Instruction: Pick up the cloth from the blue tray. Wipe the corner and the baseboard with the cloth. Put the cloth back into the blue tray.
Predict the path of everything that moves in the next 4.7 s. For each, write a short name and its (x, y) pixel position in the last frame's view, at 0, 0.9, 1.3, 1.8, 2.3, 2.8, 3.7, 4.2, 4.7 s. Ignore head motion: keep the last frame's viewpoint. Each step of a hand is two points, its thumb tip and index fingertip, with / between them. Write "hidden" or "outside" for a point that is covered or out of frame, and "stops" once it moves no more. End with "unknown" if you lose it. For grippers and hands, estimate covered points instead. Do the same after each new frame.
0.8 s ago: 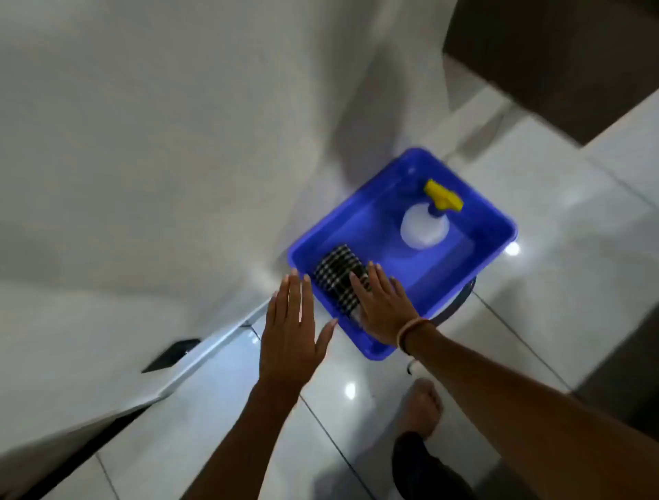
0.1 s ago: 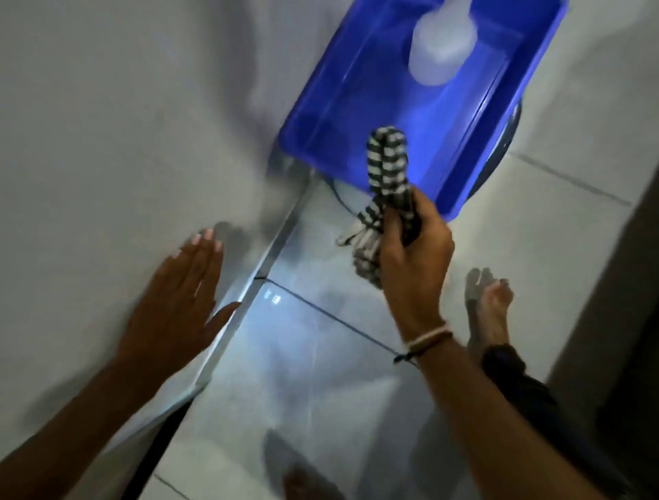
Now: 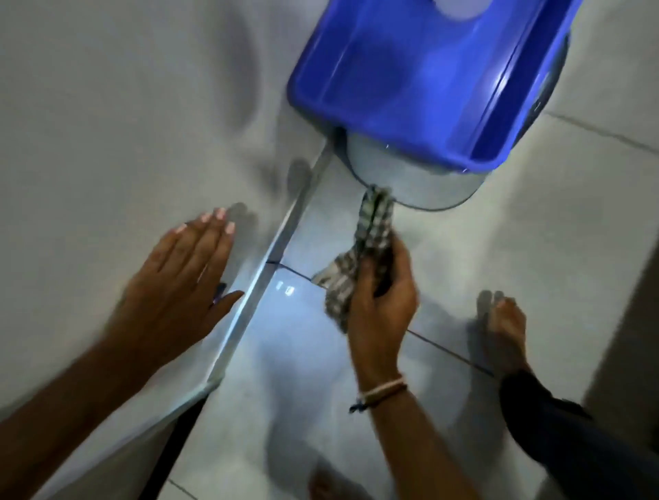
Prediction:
black and white checkered cloth: (360, 258) (311, 186) (314, 183) (303, 205) (276, 253) (209, 393) (264, 280) (276, 251) (288, 326)
left hand: (236, 271)/(214, 217) (267, 226)/(281, 177) (269, 223)/(284, 180) (268, 222)/(280, 179) (249, 239)/(254, 200) (199, 342)/(171, 320) (182, 331)/(174, 317) (203, 308)/(189, 289) (201, 276)/(209, 262)
right hand: (371, 260)/(382, 236) (315, 184)/(329, 171) (317, 177)/(327, 162) (304, 196)/(313, 181) (280, 248)/(291, 229) (205, 400)/(217, 369) (258, 279)/(276, 256) (281, 255)/(292, 239) (292, 294)/(266, 304)

